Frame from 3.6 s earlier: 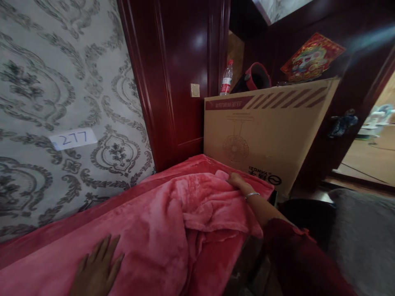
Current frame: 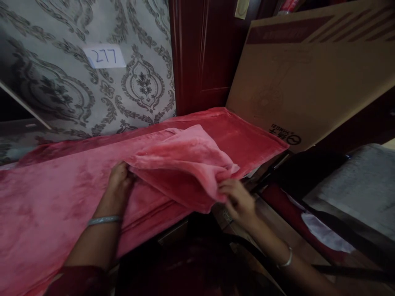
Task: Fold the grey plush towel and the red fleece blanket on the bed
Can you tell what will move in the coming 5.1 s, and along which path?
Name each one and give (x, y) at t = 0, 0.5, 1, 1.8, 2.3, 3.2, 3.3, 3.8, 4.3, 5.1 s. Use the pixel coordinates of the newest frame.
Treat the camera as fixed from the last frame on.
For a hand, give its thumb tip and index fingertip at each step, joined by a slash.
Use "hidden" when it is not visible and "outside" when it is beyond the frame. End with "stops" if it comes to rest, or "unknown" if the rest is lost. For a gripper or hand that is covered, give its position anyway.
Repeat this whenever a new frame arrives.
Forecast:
pinkish-red fleece blanket: (105, 181) (107, 183) (105, 186) (119, 182) (119, 184) (104, 196) (103, 194) (103, 195) (117, 178) (202, 144)
right hand: (227, 194)/(219, 194) (207, 215)/(210, 200) (219, 195)/(213, 187) (211, 164)/(209, 163) (209, 176)/(206, 163) (261, 165)/(262, 160) (264, 166)/(264, 161) (269, 152)/(270, 149) (278, 131)/(281, 127) (299, 109)/(308, 107)

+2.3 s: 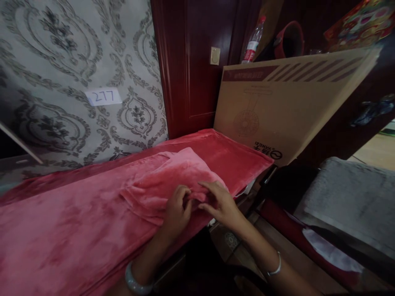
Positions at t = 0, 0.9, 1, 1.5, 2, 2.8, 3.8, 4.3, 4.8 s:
pinkish-red fleece blanket: (111, 218) (95, 232) (93, 231) (93, 232) (110, 211) (195, 166) (190, 171) (189, 173) (176, 165)
left hand: (190, 199)/(192, 198) (125, 193)/(133, 186) (124, 190)/(132, 181) (128, 169)/(127, 165) (143, 137)/(140, 135) (216, 101)/(219, 98) (196, 140)/(192, 141) (194, 139)/(193, 140) (218, 172)/(218, 171)
right hand: (201, 201)/(197, 187) (246, 186)/(246, 180) (248, 187)/(248, 181) (250, 173)/(251, 169) (255, 154)/(258, 150) (275, 130)/(281, 128) (255, 148)/(259, 149) (258, 149)/(261, 148) (258, 149)/(260, 148)

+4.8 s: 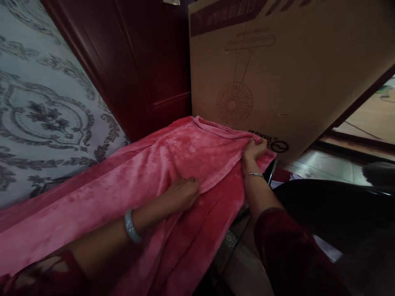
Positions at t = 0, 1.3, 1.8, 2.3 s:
pinkish-red fleece blanket: (133, 193) (143, 195) (143, 193) (150, 190)
left hand: (198, 195)/(199, 190) (202, 220)/(214, 199) (199, 221)/(208, 197) (198, 219)/(209, 195)
right hand: (253, 141)/(256, 139) (254, 131)/(253, 127) (251, 138)/(253, 133) (240, 150)/(241, 158)

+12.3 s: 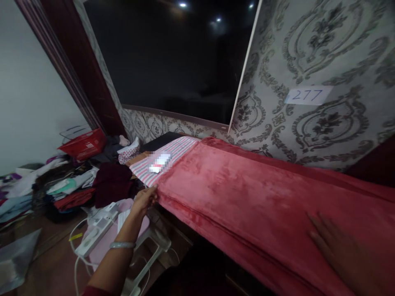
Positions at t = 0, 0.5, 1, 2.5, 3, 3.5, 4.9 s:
pinkish-red fleece blanket: (290, 210) (298, 212) (301, 214) (355, 236) (369, 246) (379, 257) (392, 250)
left hand: (160, 184)/(155, 195) (161, 177)/(159, 180) (170, 169)/(168, 168) (266, 226)/(277, 219) (282, 246)/(302, 248) (308, 255)/(321, 258) (222, 211)/(230, 195)

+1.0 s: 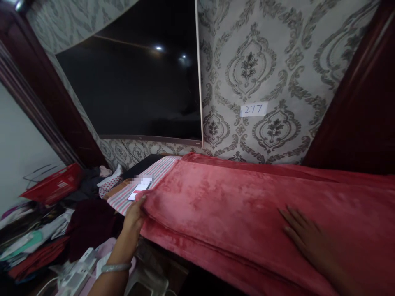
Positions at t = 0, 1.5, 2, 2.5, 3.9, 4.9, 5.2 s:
pinkish-red fleece blanket: (272, 214) (312, 223) (328, 230) (337, 238) (335, 228) (340, 241) (344, 235)
left hand: (149, 195)/(147, 195) (241, 234)/(249, 224) (265, 251)/(281, 248) (286, 254)/(296, 254) (205, 229)/(210, 209) (239, 181)/(238, 179) (257, 167)/(254, 167)
right hand: (285, 227)/(280, 211) (240, 167)/(239, 163) (260, 175)/(263, 164) (267, 175)/(269, 166) unknown

